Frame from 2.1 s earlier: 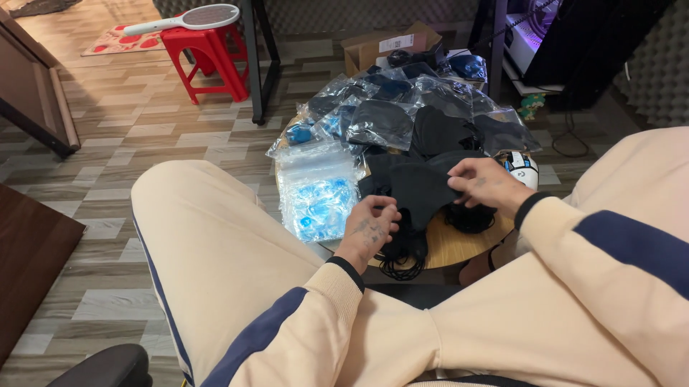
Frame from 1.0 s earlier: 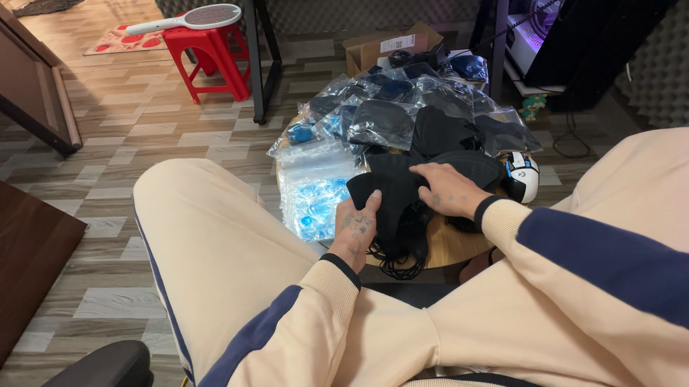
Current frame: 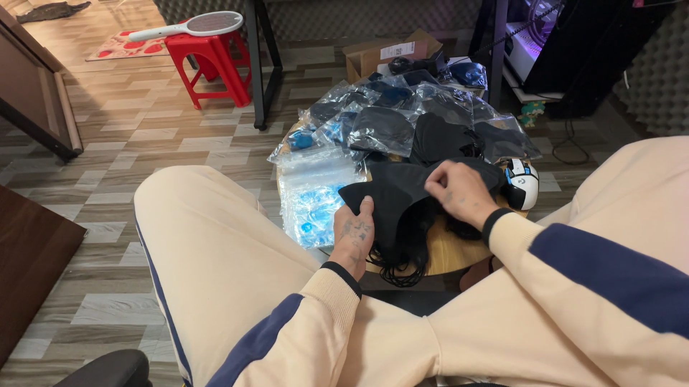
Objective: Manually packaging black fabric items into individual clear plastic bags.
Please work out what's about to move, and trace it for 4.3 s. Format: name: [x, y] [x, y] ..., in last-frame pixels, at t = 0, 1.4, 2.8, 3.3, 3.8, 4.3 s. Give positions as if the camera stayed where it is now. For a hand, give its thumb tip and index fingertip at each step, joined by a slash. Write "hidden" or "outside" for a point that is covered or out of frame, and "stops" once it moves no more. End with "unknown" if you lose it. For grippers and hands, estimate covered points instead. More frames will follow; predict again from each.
stack of black fabric masks: [375, 206] [405, 214] [380, 209] [370, 208] stops
black fabric mask: [409, 185] [411, 213] hidden hidden hidden hidden
black fabric mask: hidden hidden hidden [400, 180] [404, 186] [445, 197]
left hand: [365, 196]/[359, 204] [393, 181]/[381, 204] [366, 197]/[358, 208] [356, 194]/[353, 204] [358, 193]/[355, 205] [353, 190]/[351, 202]
right hand: [428, 188]/[429, 184] [440, 206]/[435, 214] [422, 197]/[417, 184] [416, 212]/[409, 200] [424, 196]/[426, 193] [474, 183]/[472, 176]

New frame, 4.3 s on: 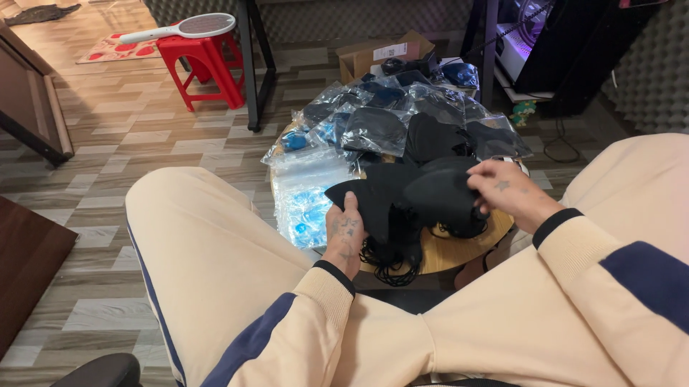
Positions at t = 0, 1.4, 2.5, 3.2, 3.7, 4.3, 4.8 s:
stack of black fabric masks: [364, 203] [403, 211] [389, 209] [369, 205] [369, 204] [360, 198] [387, 215]
black fabric mask: [441, 196] [409, 210] hidden hidden hidden hidden hidden
black fabric mask: hidden hidden hidden hidden [402, 180] [440, 184] [400, 218]
left hand: [350, 189]/[348, 202] [393, 174]/[385, 194] [373, 192]/[364, 207] [351, 188]/[349, 200] [349, 190]/[347, 201] [337, 190]/[336, 198] [377, 185]/[372, 195]
right hand: [470, 182]/[469, 175] [437, 192]/[433, 200] [426, 191]/[424, 193] [414, 208]/[407, 191] [417, 206]/[418, 197] [475, 172]/[472, 166] [430, 204]/[425, 201]

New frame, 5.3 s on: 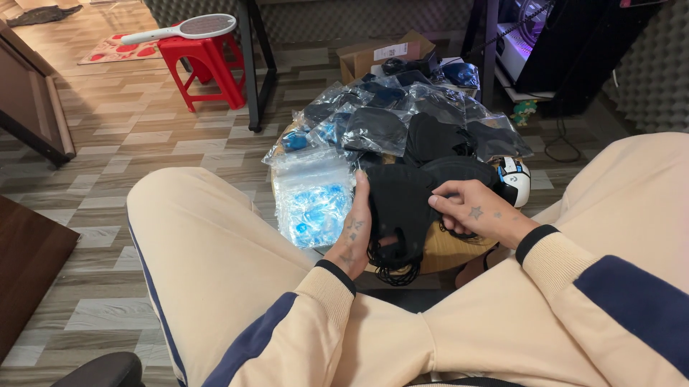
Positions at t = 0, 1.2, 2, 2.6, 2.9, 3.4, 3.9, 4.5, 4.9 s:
stack of black fabric masks: [396, 213] [404, 212] [373, 207] [372, 206] [373, 207] [366, 202] [389, 213] [402, 212] [405, 208]
black fabric mask: hidden hidden hidden [399, 179] [409, 187] [439, 203] [402, 213] [406, 211] hidden
left hand: [360, 164]/[374, 186] [399, 184]/[399, 192] [359, 192]/[350, 200] [360, 191]/[351, 198] [360, 191]/[351, 199] [351, 190]/[344, 197] [389, 194]/[380, 198] [381, 181]/[384, 199] [366, 167]/[389, 168]
right hand: [435, 201]/[432, 200] [428, 191]/[422, 202] [417, 204]/[407, 184] [416, 211]/[415, 199] [430, 192]/[432, 187] [468, 188]/[464, 190] [435, 197]/[432, 194] [437, 202]/[433, 205] [435, 192]/[432, 205]

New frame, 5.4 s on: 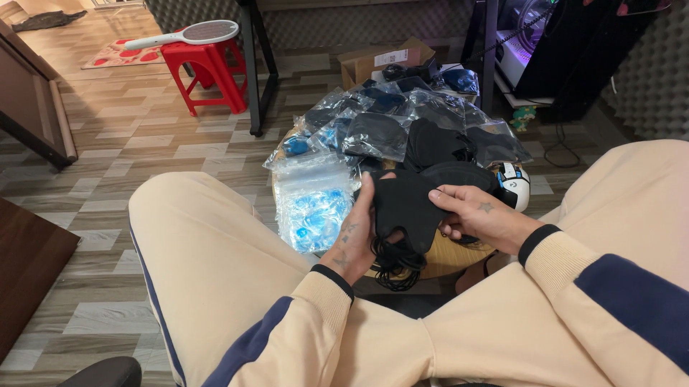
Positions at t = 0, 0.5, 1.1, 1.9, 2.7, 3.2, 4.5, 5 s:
stack of black fabric masks: [405, 211] [388, 212] [372, 209] [370, 209] [367, 204] [391, 215] [404, 210] [383, 211]
black fabric mask: hidden hidden [401, 182] [407, 187] [444, 231] [406, 215] [405, 208] hidden
left hand: [364, 171]/[391, 172] [366, 197]/[366, 209] [351, 200]/[350, 208] [351, 198]/[350, 205] [346, 198]/[360, 205] [387, 191]/[387, 200] [359, 169]/[390, 166] [362, 198]/[359, 209]
right hand: [434, 192]/[429, 205] [435, 194]/[430, 200] [421, 212]/[414, 201] [431, 196]/[433, 188] [472, 206]/[464, 211] [441, 202]/[440, 193] [432, 193]/[426, 205] [424, 201]/[423, 199]

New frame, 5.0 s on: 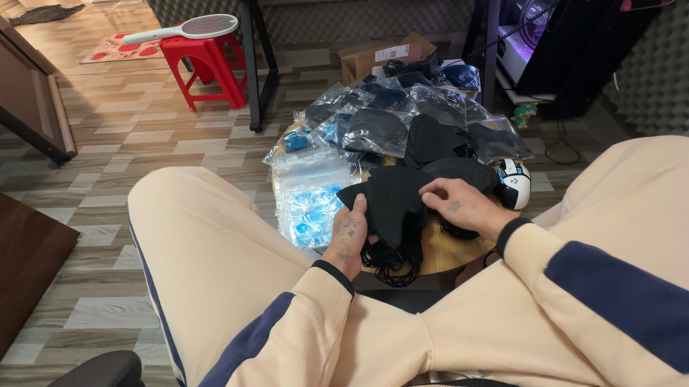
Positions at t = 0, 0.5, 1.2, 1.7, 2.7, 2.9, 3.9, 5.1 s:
stack of black fabric masks: [382, 206] [371, 204] [372, 204] [369, 204] [402, 211] [402, 213] [403, 213] [368, 206]
black fabric mask: hidden [400, 179] [418, 188] [431, 216] [407, 210] [407, 212] hidden hidden
left hand: [361, 193]/[358, 204] [353, 191]/[348, 203] [354, 191]/[350, 202] [353, 192]/[349, 202] [370, 168]/[380, 188] [381, 184]/[381, 196] [388, 192]/[386, 203] [351, 191]/[344, 202]
right hand: [423, 197]/[423, 195] [419, 212]/[414, 199] [439, 187]/[438, 175] [452, 196]/[441, 196] [439, 198]/[441, 197] [434, 195]/[439, 189] [432, 193]/[427, 200] [412, 216]/[409, 206]

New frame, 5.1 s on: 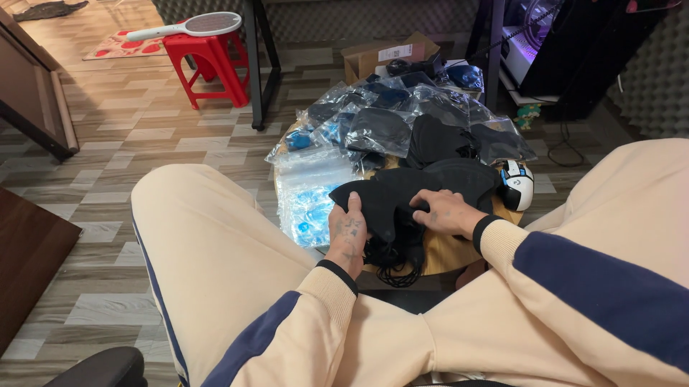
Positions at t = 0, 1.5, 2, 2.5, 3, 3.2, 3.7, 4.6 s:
stack of black fabric masks: [371, 204] [394, 211] [403, 210] [405, 206] [398, 206] [385, 207] [373, 204] [374, 202]
black fabric mask: [403, 182] [404, 209] [407, 208] hidden hidden hidden hidden hidden
black fabric mask: hidden hidden hidden hidden hidden hidden [407, 184] [428, 187]
left hand: [354, 189]/[347, 200] [390, 188]/[379, 190] [387, 181]/[384, 191] [362, 165]/[391, 162] [380, 184]/[368, 202] [366, 190]/[362, 204] [354, 189]/[351, 204] [358, 189]/[352, 202]
right hand: [414, 215]/[412, 205] [435, 196]/[442, 197] [437, 191]/[440, 187] [435, 189]/[425, 203] [434, 186]/[431, 196] [429, 199]/[429, 192] [421, 217]/[413, 197] [451, 190]/[451, 174]

